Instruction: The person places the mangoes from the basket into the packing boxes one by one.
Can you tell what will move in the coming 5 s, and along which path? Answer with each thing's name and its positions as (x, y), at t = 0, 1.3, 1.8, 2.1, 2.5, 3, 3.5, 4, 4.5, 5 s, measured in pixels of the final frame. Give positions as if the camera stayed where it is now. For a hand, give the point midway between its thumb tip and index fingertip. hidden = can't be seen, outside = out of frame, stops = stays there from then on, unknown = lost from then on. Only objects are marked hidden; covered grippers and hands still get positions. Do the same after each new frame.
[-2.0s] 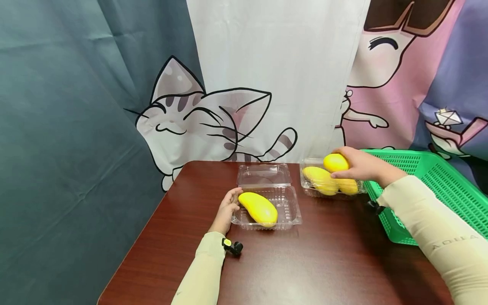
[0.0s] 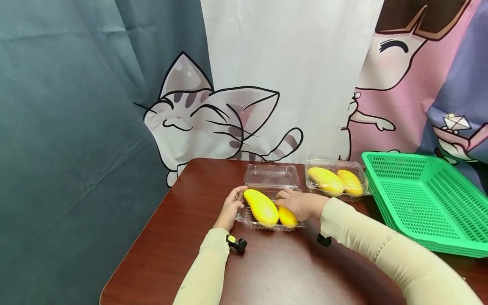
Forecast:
small yellow mango: (287, 216) (285, 215) (285, 215) (285, 215) (280, 204) (273, 190) (272, 190) (273, 188) (276, 186) (280, 184)
clear plastic clamshell box: (271, 201) (264, 199) (266, 202) (268, 208) (264, 201) (259, 188) (258, 187) (258, 186) (260, 182) (265, 181)
large yellow mango: (262, 208) (262, 208) (262, 208) (262, 208) (255, 204) (251, 191) (250, 190) (250, 186) (254, 184) (258, 183)
left hand: (244, 198) (226, 172) (223, 166) (230, 176) (236, 178) (235, 176) (233, 179) (228, 188) (236, 195) (240, 192)
right hand: (284, 208) (295, 167) (299, 162) (296, 173) (288, 177) (283, 182) (283, 185) (285, 196) (287, 196) (291, 194)

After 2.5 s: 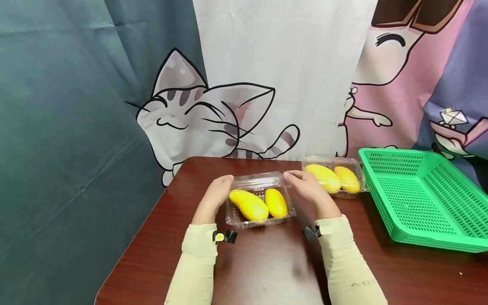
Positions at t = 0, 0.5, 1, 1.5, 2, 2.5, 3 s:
small yellow mango: (276, 203) (269, 189) (269, 189) (270, 187) (272, 184) (277, 183) (276, 181)
clear plastic clamshell box: (260, 200) (255, 186) (254, 186) (254, 184) (257, 181) (262, 179) (262, 179)
large yellow mango: (249, 205) (246, 190) (245, 189) (246, 186) (250, 183) (254, 181) (254, 181)
left hand: (231, 177) (231, 175) (229, 178) (224, 187) (232, 194) (236, 191) (230, 182)
right hand: (285, 176) (280, 180) (280, 184) (282, 195) (284, 194) (287, 192) (273, 184)

